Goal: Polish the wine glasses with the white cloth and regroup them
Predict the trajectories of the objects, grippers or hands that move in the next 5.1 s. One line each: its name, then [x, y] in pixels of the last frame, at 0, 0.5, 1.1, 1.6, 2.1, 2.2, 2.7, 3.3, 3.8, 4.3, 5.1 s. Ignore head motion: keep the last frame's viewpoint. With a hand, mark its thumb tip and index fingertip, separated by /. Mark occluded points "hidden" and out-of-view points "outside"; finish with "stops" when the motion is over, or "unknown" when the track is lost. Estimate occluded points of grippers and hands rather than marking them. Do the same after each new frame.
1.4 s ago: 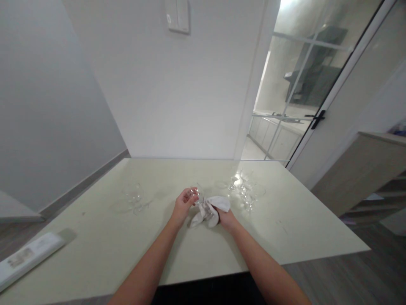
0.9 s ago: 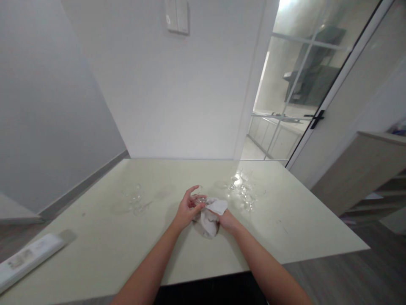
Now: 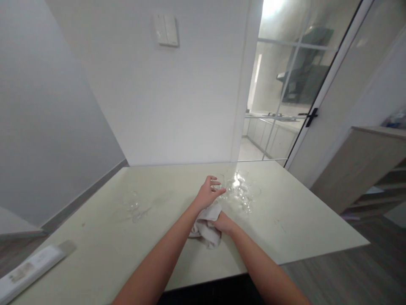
white cloth: [207, 225] [210, 230] [211, 234] [212, 235] [213, 236] [211, 235] [205, 224] [205, 225] [212, 221] [215, 215] [215, 216]
clear wine glass: [218, 186] [228, 189] [231, 196] [232, 197] [233, 196] [231, 194] stops
clear wine glass: [133, 207] [133, 207] [133, 207] [133, 207] [133, 207] [133, 207] [133, 207] [130, 204] [206, 206] stops
left hand: [226, 189]/[217, 181] [233, 195]/[227, 185] [238, 207]/[228, 208] [239, 211]/[234, 206] [240, 210]/[234, 204] [235, 204]/[230, 199] [140, 203]/[100, 207] [143, 200]/[120, 204] [206, 215]/[211, 196] [204, 207]/[203, 203] [199, 202]/[198, 205]

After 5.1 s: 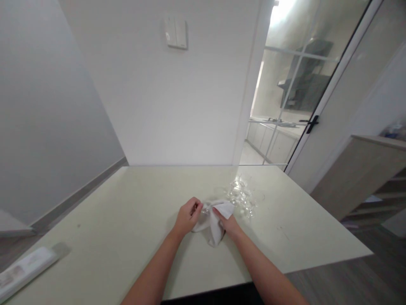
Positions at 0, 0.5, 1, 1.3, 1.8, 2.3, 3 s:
white cloth: [216, 220] [213, 223] [213, 216] [211, 224] [214, 211] [218, 209] [212, 230]
left hand: [201, 205]/[199, 209] [199, 203]/[196, 212] [193, 199]/[192, 209] [194, 198]/[194, 208] [188, 197]/[189, 206] [187, 196]/[189, 204] [197, 199]/[197, 209]
right hand: [213, 210]/[213, 208] [216, 204]/[214, 204] [219, 207]/[214, 207] [212, 212]/[207, 211] [228, 201]/[217, 201] [228, 201]/[220, 201] [209, 217]/[209, 212]

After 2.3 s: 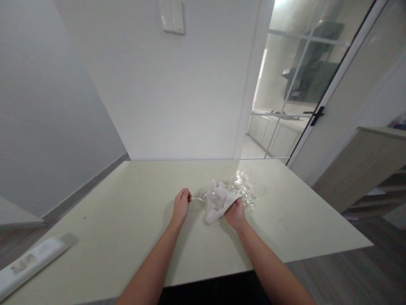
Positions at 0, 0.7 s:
white cloth: [219, 202] [214, 222]
clear wine glass: [207, 197] [215, 207]
left hand: [189, 189]/[191, 198] [199, 193]/[199, 202]
right hand: [230, 195]/[222, 195] [211, 210]/[211, 205]

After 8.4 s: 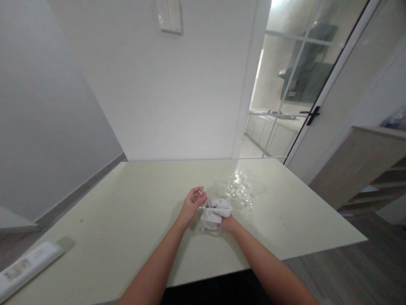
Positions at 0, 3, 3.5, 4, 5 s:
clear wine glass: [202, 198] [243, 201] stops
left hand: [205, 198]/[203, 189] [256, 220]/[241, 216] unknown

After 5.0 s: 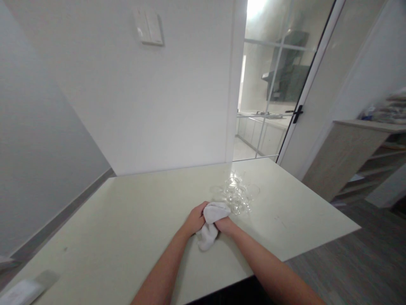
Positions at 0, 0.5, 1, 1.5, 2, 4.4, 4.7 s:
pair of clear wine glasses: [240, 187] [240, 187] [240, 187] [240, 187] [240, 187] [148, 205] [148, 206]
left hand: [209, 214]/[215, 208] [209, 215]/[214, 209] [209, 214]/[214, 210] [209, 213]/[214, 209] [214, 187]/[214, 184] [144, 198]/[150, 188] unknown

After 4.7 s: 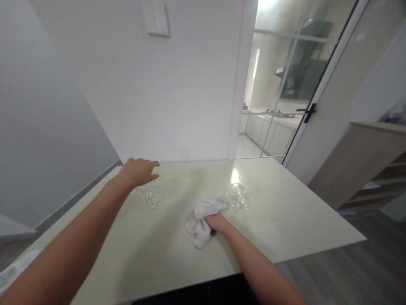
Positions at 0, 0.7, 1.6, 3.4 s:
white cloth: [202, 221] [202, 230] [202, 223] hidden
clear wine glass: [234, 195] [236, 195] [131, 217] [128, 205]
clear wine glass: [242, 202] [245, 199] [122, 230] [121, 217]

